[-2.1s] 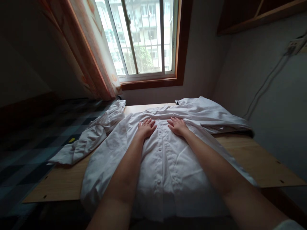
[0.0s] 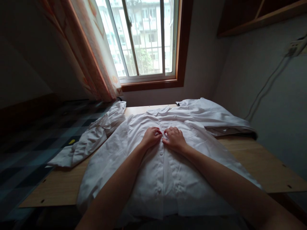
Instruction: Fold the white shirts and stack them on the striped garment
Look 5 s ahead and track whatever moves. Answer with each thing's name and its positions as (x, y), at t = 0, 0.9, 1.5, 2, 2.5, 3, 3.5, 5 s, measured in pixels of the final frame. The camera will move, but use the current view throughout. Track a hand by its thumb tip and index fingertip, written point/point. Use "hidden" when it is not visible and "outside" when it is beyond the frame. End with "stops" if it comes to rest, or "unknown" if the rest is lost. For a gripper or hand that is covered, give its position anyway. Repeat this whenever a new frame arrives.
right hand: (164, 139)/(165, 134) (166, 132)/(163, 132) (165, 133)/(162, 132) (164, 133)/(162, 132) (164, 132)/(162, 131) (164, 133)/(162, 132) (164, 134)/(162, 132) (164, 137)/(162, 136)

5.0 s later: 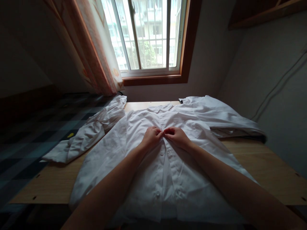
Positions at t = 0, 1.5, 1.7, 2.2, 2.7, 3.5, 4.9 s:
white button-up shirt: (165, 150) (165, 150) (165, 150) (165, 150) (165, 150) (164, 150) (164, 138)
left hand: (164, 132)/(164, 136) (161, 132)/(162, 135) (161, 132)/(162, 135) (161, 131)/(162, 134) (161, 132)/(162, 133) (162, 132)/(161, 134) (161, 124)/(157, 119)
right hand: (165, 135)/(162, 134) (167, 134)/(163, 132) (168, 135)/(163, 131) (168, 134)/(162, 131) (167, 133)/(163, 132) (167, 135)/(162, 134) (167, 125)/(168, 119)

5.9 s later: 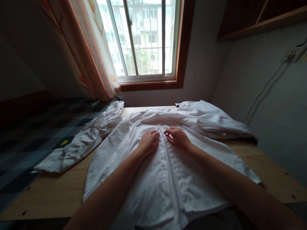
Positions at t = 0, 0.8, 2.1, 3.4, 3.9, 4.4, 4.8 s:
left hand: (159, 138)/(160, 136) (159, 141)/(161, 141) (161, 140)/(159, 142) (165, 139)/(162, 142) stops
right hand: (168, 136)/(165, 135) (166, 143)/(166, 140) (169, 140)/(168, 140) (165, 138)/(166, 140) stops

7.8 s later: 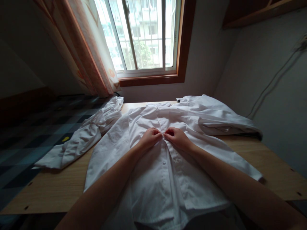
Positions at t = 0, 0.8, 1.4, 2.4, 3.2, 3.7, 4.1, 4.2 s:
left hand: (161, 135)/(161, 138) (162, 136)/(161, 140) (163, 136)/(159, 141) (163, 135)/(161, 138) (163, 136)/(161, 140) (163, 135)/(162, 137) (160, 135)/(161, 133) (157, 135)/(159, 128)
right hand: (164, 135)/(165, 137) (163, 138)/(164, 139) (163, 138)/(165, 139) (163, 134)/(167, 139) (163, 134)/(167, 139) (164, 133)/(167, 138) (165, 133)/(166, 138) (168, 130)/(169, 134)

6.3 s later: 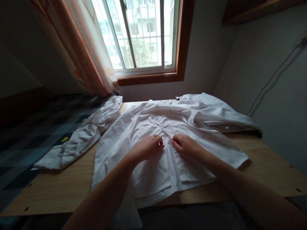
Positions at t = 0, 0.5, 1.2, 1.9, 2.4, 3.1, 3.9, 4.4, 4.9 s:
left hand: (161, 147)/(161, 148) (162, 152)/(161, 151) (163, 151)/(160, 152) (163, 150)/(160, 152) (167, 147)/(162, 150) (171, 143)/(165, 148) (170, 146)/(165, 150) stops
right hand: (173, 142)/(174, 146) (172, 149)/(174, 147) (178, 148)/(175, 147) (179, 144)/(177, 145) (169, 147)/(169, 148) (169, 142)/(170, 145) (170, 143)/(168, 145) (170, 147)/(167, 144) (168, 147)/(168, 146)

